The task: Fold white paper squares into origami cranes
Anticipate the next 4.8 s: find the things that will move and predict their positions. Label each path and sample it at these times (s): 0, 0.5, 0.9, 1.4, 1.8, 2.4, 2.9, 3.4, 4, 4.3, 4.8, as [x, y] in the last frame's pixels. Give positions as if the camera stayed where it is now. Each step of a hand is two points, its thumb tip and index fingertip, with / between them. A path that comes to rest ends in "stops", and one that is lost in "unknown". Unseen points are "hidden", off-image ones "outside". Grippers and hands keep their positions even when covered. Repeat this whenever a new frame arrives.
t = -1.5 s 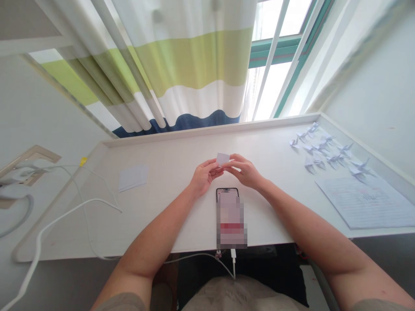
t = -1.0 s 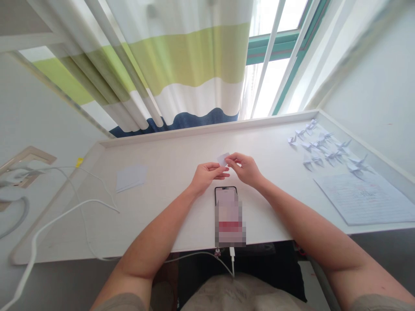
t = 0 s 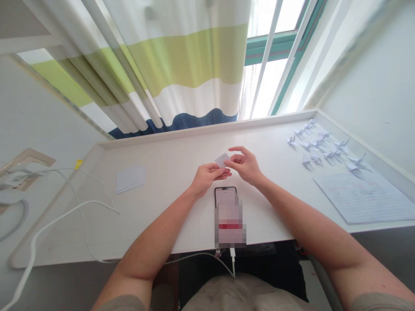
small folded white paper: [222, 162] [222, 163] [225, 173] [226, 173] [226, 166] [223, 162] [223, 166] [226, 162] [225, 166] stops
left hand: [229, 168]/[227, 169] [229, 168]/[227, 170] [231, 179]/[225, 184] [226, 168]/[228, 179] [228, 172]/[222, 178] [228, 168]/[226, 166] [228, 168]/[228, 166] [229, 167]/[229, 167] [229, 168]/[227, 172] stops
right hand: [223, 162]/[228, 152] [223, 163]/[226, 155] [223, 170]/[221, 169] [225, 169]/[225, 171] [227, 159]/[221, 162] [224, 163]/[226, 165] [223, 164]/[224, 165] [222, 163]/[223, 160] [221, 165]/[221, 164] [221, 167]/[221, 166] [226, 160]/[227, 163]

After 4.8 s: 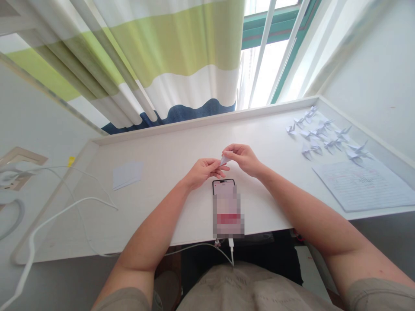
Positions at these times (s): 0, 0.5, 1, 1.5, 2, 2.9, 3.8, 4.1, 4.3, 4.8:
left hand: [224, 160]/[226, 166] [226, 165]/[226, 171] [224, 158]/[224, 165] [219, 154]/[220, 158] [218, 153]/[220, 159] [220, 155]/[213, 150] [217, 151]/[218, 158] [217, 150]/[215, 159] [219, 151]/[216, 160] [220, 154]/[216, 157]

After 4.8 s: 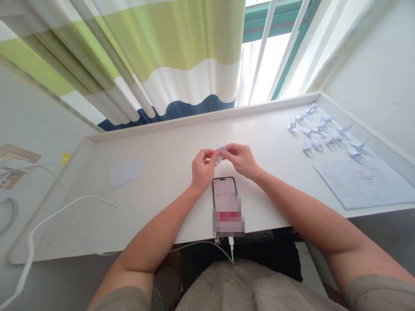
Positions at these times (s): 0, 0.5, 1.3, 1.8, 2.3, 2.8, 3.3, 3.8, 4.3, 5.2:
left hand: [220, 151]/[216, 154] [218, 150]/[218, 154] [220, 150]/[218, 154] [228, 155]/[226, 161] [228, 157]/[227, 162] [224, 152]/[220, 156] [221, 151]/[220, 156] [219, 149]/[213, 151] [223, 153]/[222, 153] [221, 152]/[213, 150]
right hand: [219, 151]/[219, 154] [218, 153]/[219, 157] [218, 154]/[219, 157] [222, 148]/[224, 153] [222, 148]/[225, 154] [229, 139]/[225, 154] [221, 151]/[223, 157] [216, 155]/[216, 155] stops

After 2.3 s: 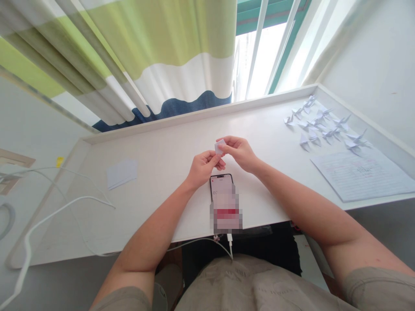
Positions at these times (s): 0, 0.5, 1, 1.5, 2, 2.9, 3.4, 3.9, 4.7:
small folded white paper: [220, 148] [216, 149] [214, 149] [211, 148] [217, 147] [213, 150] [217, 158] stops
left hand: [224, 154]/[224, 159] [219, 149]/[216, 153] [217, 148]/[216, 153] [214, 147]/[209, 148] [219, 151]/[218, 150] [217, 150]/[209, 148] [214, 158]/[216, 156] [214, 161]/[214, 161] [215, 162]/[215, 158]
right hand: [218, 145]/[221, 151] [224, 136]/[221, 151] [217, 148]/[219, 154] [212, 153]/[212, 153] [214, 149]/[222, 148] [214, 151]/[212, 147] [220, 156]/[218, 157] [219, 159]/[218, 160] [220, 159]/[215, 156]

